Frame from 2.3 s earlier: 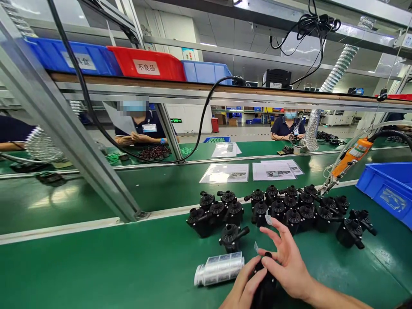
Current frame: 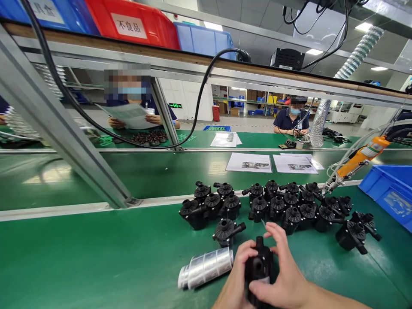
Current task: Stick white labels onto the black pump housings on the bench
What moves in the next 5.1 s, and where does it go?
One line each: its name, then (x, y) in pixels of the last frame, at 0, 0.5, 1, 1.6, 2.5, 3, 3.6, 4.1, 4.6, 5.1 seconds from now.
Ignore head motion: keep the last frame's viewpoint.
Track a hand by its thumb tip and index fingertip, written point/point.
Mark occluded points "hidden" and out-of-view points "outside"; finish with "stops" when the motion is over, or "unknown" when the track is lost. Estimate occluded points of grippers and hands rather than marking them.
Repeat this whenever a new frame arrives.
black pump housing: (259, 270) (278, 292) (279, 296) (282, 301) stops
black pump housing: (291, 220) (291, 220) (291, 217) (255, 249) (258, 252) (258, 251) (258, 260) (254, 289) (254, 294) (254, 294)
black pump housing: (277, 208) (277, 208) (277, 208) (277, 208) (277, 208) (277, 208) (277, 208) (277, 208) (271, 223) (262, 240)
small white label: (265, 226) (265, 265) (287, 206) (278, 224) (261, 258) (261, 257) hidden hidden hidden hidden
small white label: hidden (267, 228) (274, 218) (281, 206) (268, 218) (269, 218) (259, 222) (263, 216) (267, 209) (272, 202)
right hand: (260, 280)/(267, 231) (274, 303)/(264, 274) (290, 224)/(289, 211) (269, 246)/(282, 213) (265, 247)/(271, 223) (264, 248)/(271, 222) (266, 281)/(260, 226) (275, 222)/(285, 194) (267, 237)/(279, 201) (266, 240)/(273, 206)

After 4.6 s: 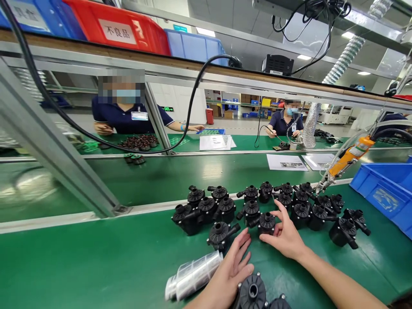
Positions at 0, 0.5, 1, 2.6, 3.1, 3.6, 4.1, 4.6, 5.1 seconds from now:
roll of white labels: (194, 276) (194, 276) (194, 276) (194, 276) (194, 284) (202, 280) (201, 276) stops
black pump housing: (267, 225) (257, 242) (252, 246) (273, 251) (264, 278) stops
small white label: (263, 210) (267, 203) (257, 249) hidden hidden hidden hidden hidden hidden
left hand: (251, 264)/(247, 231) (250, 258)/(256, 233) (255, 266)/(248, 227) (242, 284)/(256, 248) (194, 270)/(192, 261) (200, 286)/(205, 261) (197, 266)/(202, 269) (197, 260)/(198, 273) (195, 264)/(199, 260)
right hand: (263, 239)/(274, 203) (262, 241)/(268, 207) (260, 241)/(263, 252) (272, 269)/(265, 243) (267, 254)/(258, 251) (226, 274)/(220, 254) (219, 257)/(217, 261) (215, 255)/(215, 256) (217, 258)/(203, 236)

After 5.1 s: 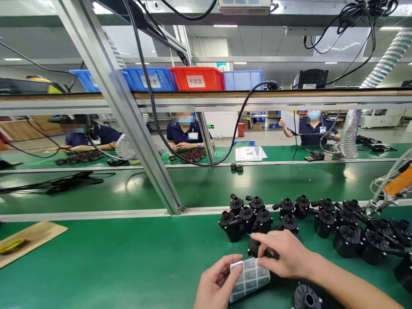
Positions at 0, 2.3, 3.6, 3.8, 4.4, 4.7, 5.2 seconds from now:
roll of white labels: (249, 278) (229, 252) stops
black pump housing: (256, 246) (256, 246) (292, 257) stops
small white label: hidden (314, 188) (301, 259) (299, 265) (297, 263) stops
small white label: hidden (326, 161) (298, 213) (295, 216) (295, 216) (295, 217) hidden
small white label: hidden (340, 160) (305, 211) (302, 215) (301, 216) (300, 217) (306, 210)
right hand: (260, 265)/(248, 240) (322, 189)/(338, 166) (305, 255)/(307, 218) (304, 262)/(302, 222) (304, 258)/(302, 223) (304, 260)/(301, 224) (302, 259)/(305, 218)

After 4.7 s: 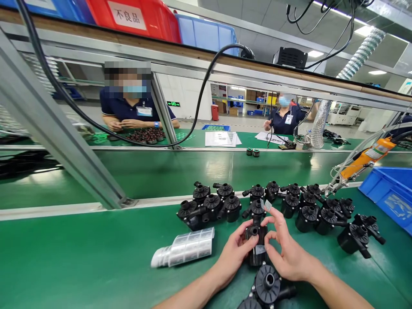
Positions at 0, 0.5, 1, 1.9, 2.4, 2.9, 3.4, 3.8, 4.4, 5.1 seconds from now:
black pump housing: (256, 245) (254, 244) (251, 245) (234, 275) stops
black pump housing: (257, 209) (257, 209) (257, 209) (260, 211) (254, 219) (253, 219) (255, 220) (255, 220) (263, 220) (250, 254)
small white label: (263, 205) hidden hidden hidden (271, 193) (258, 223) (257, 226) (257, 225) hidden hidden
small white label: (268, 205) (274, 198) (277, 193) (277, 191) (277, 191) (265, 198) (265, 197) (265, 197) (280, 188) (295, 179)
left hand: (258, 236)/(258, 222) (257, 237)/(257, 221) (250, 231)/(252, 219) (247, 228)/(243, 221) (251, 232)/(255, 216) (252, 232)/(256, 219) (255, 234)/(256, 219) (255, 234)/(257, 220) (252, 241)/(256, 217) (247, 219)/(256, 229)
right hand: (268, 245)/(268, 211) (266, 244)/(273, 205) (265, 236)/(277, 198) (255, 221)/(267, 193) (266, 217)/(277, 196) (262, 217)/(267, 203) (259, 219)/(266, 202) (259, 219)/(267, 201) (255, 235)/(264, 198) (291, 195)/(295, 183)

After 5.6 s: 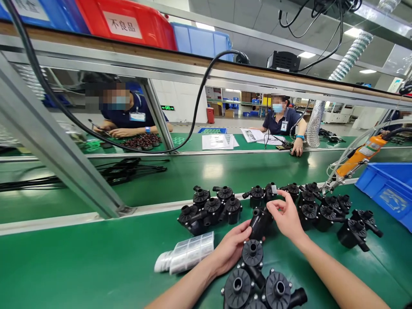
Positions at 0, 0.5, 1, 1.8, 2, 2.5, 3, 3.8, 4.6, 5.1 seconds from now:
roll of white labels: (187, 254) (187, 254) (187, 254) (187, 254) (187, 254) (197, 267) (191, 258) (182, 262) stops
black pump housing: (260, 223) (255, 221) (255, 220) (264, 221) (274, 238) (275, 257) stops
small white label: (274, 189) (259, 223) (256, 224) hidden hidden hidden hidden hidden hidden hidden
left hand: (254, 229)/(259, 221) (254, 232)/(255, 216) (256, 232)/(255, 217) (254, 237)/(258, 219) (250, 232)/(257, 227) (194, 261)/(194, 242) (183, 251)/(183, 231) (179, 244)/(182, 251) (179, 242)/(184, 244) (175, 243)/(181, 241)
right hand: (269, 204)/(275, 194) (261, 216)/(266, 226) (259, 219)/(262, 227) (257, 235)/(262, 213) (278, 257)/(268, 230) (239, 233)/(230, 228) (203, 253)/(198, 245) (196, 235)/(196, 241) (197, 234)/(185, 222) (196, 237)/(182, 222)

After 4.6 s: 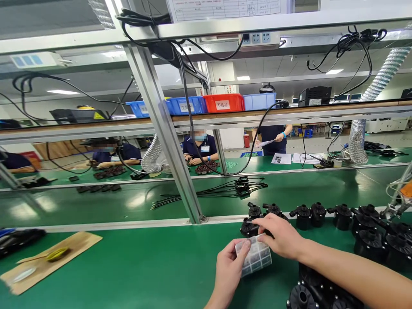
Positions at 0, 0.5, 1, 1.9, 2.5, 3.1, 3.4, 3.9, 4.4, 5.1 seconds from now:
roll of white labels: (254, 256) (256, 253) (264, 259) (265, 259) (264, 245) stops
black pump housing: (303, 216) (303, 216) (303, 216) (303, 216) (303, 216) (312, 212) (307, 215) (298, 210) stops
small white label: hidden hidden hidden hidden hidden (313, 185) (315, 185) (308, 213) stops
left hand: (249, 241)/(249, 245) (247, 241)/(248, 242) (256, 248)/(256, 255) (257, 250)/(254, 243) (250, 249)/(248, 234) (315, 230)/(299, 202) (318, 228)/(313, 215) (314, 227)/(304, 211) stops
right hand: (260, 237)/(251, 225) (260, 239)/(251, 224) (260, 248)/(247, 223) (260, 248)/(246, 219) (292, 198)/(291, 173) (318, 191)/(333, 167) (317, 190)/(331, 169) (312, 210)/(315, 179) (312, 212)/(310, 183) (314, 211)/(311, 181)

